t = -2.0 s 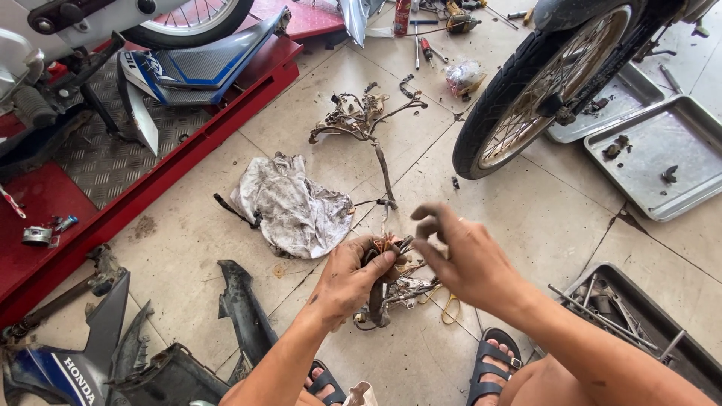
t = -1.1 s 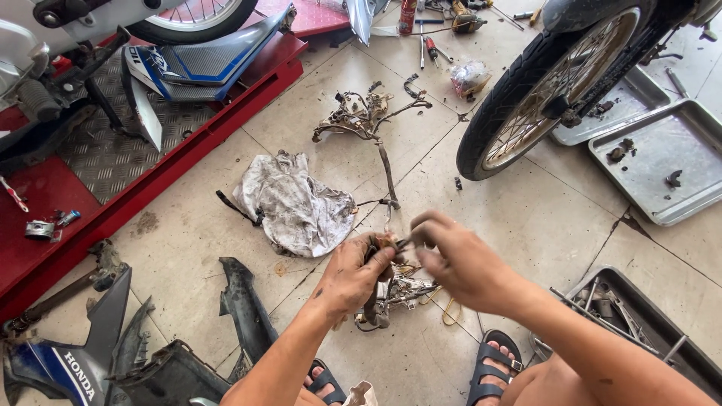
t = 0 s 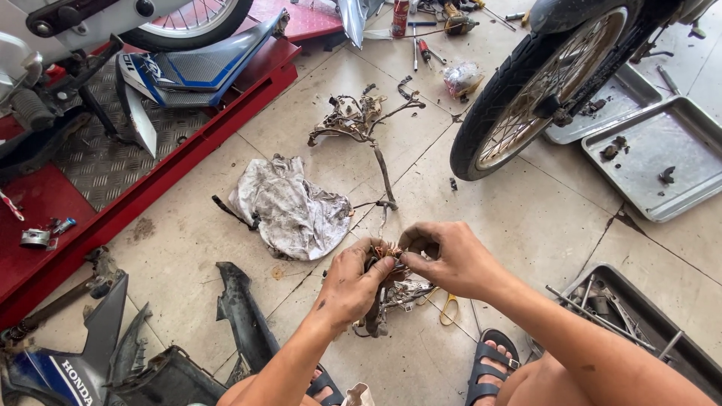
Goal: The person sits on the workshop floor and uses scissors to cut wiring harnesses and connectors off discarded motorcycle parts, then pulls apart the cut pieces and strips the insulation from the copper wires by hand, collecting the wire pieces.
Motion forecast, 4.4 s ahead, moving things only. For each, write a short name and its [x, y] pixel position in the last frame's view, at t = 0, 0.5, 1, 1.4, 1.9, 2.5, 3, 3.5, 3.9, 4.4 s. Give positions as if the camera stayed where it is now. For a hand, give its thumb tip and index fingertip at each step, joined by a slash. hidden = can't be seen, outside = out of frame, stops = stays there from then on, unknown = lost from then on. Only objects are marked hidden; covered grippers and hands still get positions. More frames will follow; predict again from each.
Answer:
left hand: [392, 257]/[392, 253] [391, 253]/[395, 250] [398, 242]/[398, 241] [402, 250]/[401, 245] [400, 253]/[402, 247] [387, 241]/[391, 243] [399, 250]/[397, 248] [403, 276]/[400, 259] [398, 271]/[398, 265] [396, 276]/[394, 265]
right hand: [404, 261]/[400, 252] [405, 256]/[402, 254] [417, 238]/[413, 234] [420, 238]/[425, 191] [412, 255]/[402, 204] [411, 256]/[401, 224] [395, 258]/[400, 209] [423, 243]/[424, 223] [424, 261]/[405, 247] [408, 266]/[401, 261]

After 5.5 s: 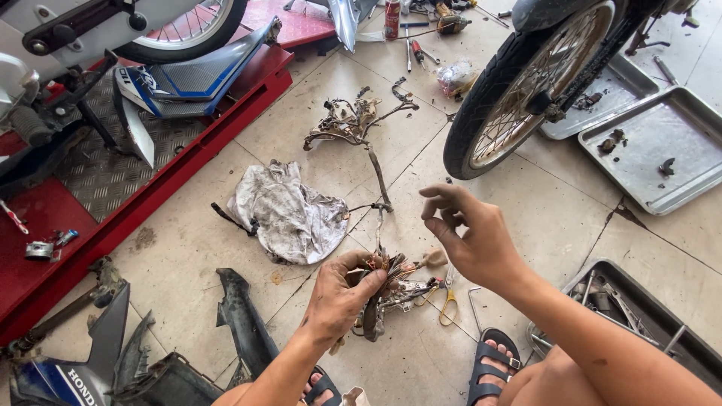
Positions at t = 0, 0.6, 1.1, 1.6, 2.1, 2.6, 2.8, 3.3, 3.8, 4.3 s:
left hand: [383, 276]/[387, 264] [391, 269]/[389, 261] [401, 264]/[396, 261] [403, 272]/[394, 257] [406, 278]/[401, 267] [397, 269]/[389, 257] [395, 268]/[385, 257] [401, 272]/[391, 262] [407, 271]/[395, 261] [401, 271]/[400, 257]
right hand: [425, 225]/[421, 192] [407, 264]/[399, 214] [399, 258]/[397, 202] [421, 238]/[424, 198] [402, 265]/[393, 216] [407, 259]/[407, 199] [410, 258]/[403, 212] [414, 263]/[404, 255] [451, 202]/[442, 202] [411, 266]/[404, 255]

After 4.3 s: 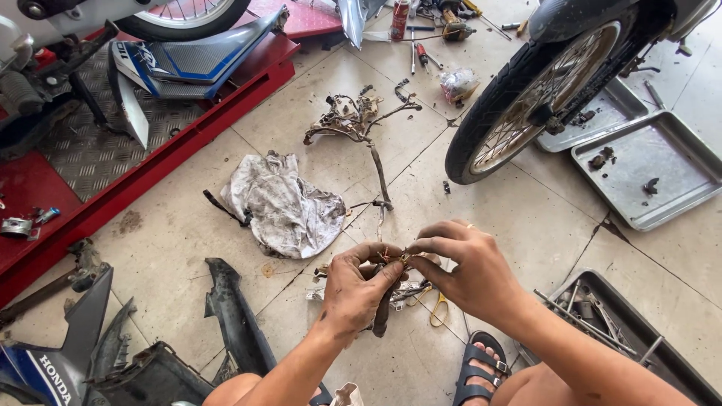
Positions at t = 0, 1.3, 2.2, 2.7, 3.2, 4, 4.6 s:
left hand: [403, 268]/[402, 255] [412, 265]/[394, 258] [408, 277]/[402, 266] [407, 268]/[394, 262] [406, 279]/[397, 270] [410, 280]/[392, 258] [415, 292]/[393, 255]
right hand: [414, 264]/[409, 253] [419, 239]/[415, 215] [420, 265]/[403, 240] [424, 252]/[408, 254] [467, 214]/[459, 211] [401, 273]/[385, 260] [413, 273]/[390, 241]

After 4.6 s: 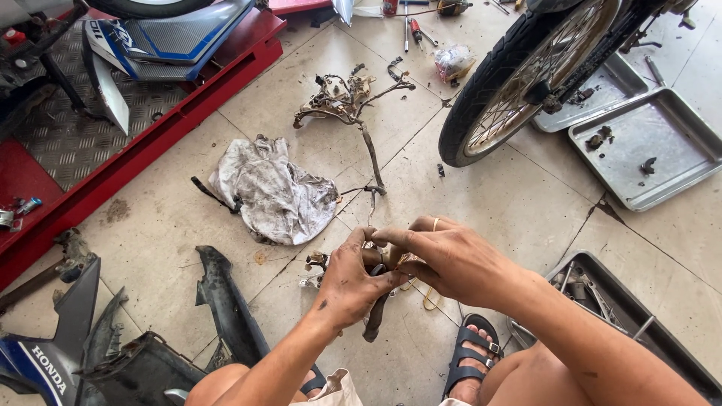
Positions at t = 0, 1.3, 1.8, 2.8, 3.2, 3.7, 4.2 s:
wiring harness bundle with exposed copper ends: [378, 274] [374, 276] [382, 279] [393, 267] [384, 254] [381, 244] [379, 243]
left hand: [408, 279]/[386, 242] [399, 278]/[381, 245] [408, 280]/[395, 261] [397, 275]/[385, 226] [386, 263]/[369, 232] [383, 245]/[383, 238] [384, 232]/[382, 229]
right hand: [406, 260]/[381, 228] [442, 209]/[445, 166] [397, 261]/[389, 214] [407, 259]/[394, 235] [407, 244]/[403, 232] [413, 229]/[403, 222] [406, 231]/[395, 228]

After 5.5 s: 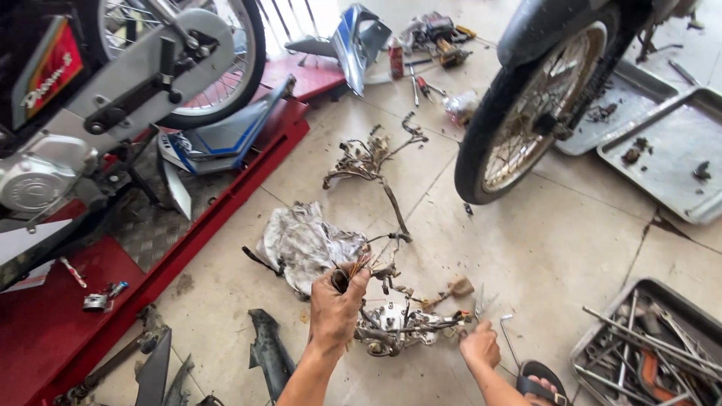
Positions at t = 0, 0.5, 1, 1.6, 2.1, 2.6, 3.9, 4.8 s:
wiring harness bundle with exposed copper ends: [363, 295] [337, 295] [344, 297] [351, 300] [353, 301] [357, 300] [362, 303] [366, 305]
yellow-handled scissors: [477, 316] [490, 330] [422, 302] [396, 301] [397, 300] [399, 300] [405, 297] [407, 300]
left hand: [367, 273]/[369, 277] [348, 267]/[352, 269] [351, 269]/[350, 257] [369, 280]/[369, 276] [374, 286]/[373, 280] [376, 288]/[374, 284] [383, 287]/[380, 289] [386, 292]/[388, 295]
right hand: [465, 328]/[481, 332] [476, 346]/[503, 338] [399, 309]/[404, 276] [377, 329]/[392, 287] [376, 325]/[392, 289] [380, 318]/[393, 293] [409, 304]/[404, 274] [409, 313]/[404, 281]

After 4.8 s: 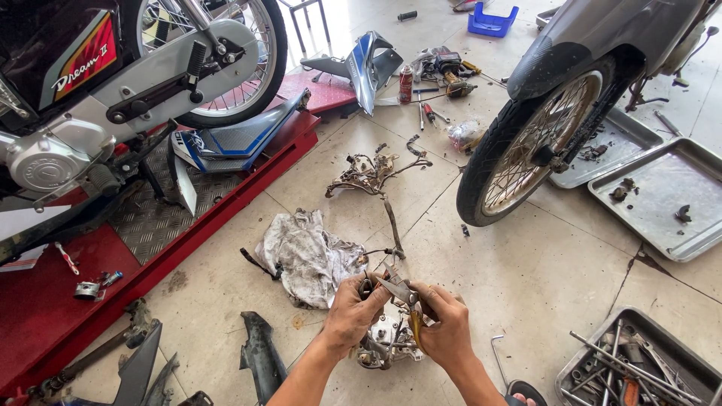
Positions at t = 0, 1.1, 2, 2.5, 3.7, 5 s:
yellow-handled scissors: [412, 301] [412, 304] [401, 317] [408, 313] [423, 304] [413, 318]
left hand: [393, 290]/[394, 294] [391, 295]/[393, 290] [399, 299]/[393, 286] [391, 285]/[394, 286] [399, 299]/[401, 303] [415, 299]/[406, 296]
right hand: [412, 315]/[410, 283] [416, 315]/[411, 288] [383, 335]/[383, 311] [390, 330]/[392, 293] [419, 310]/[417, 283] [394, 332]/[393, 314]

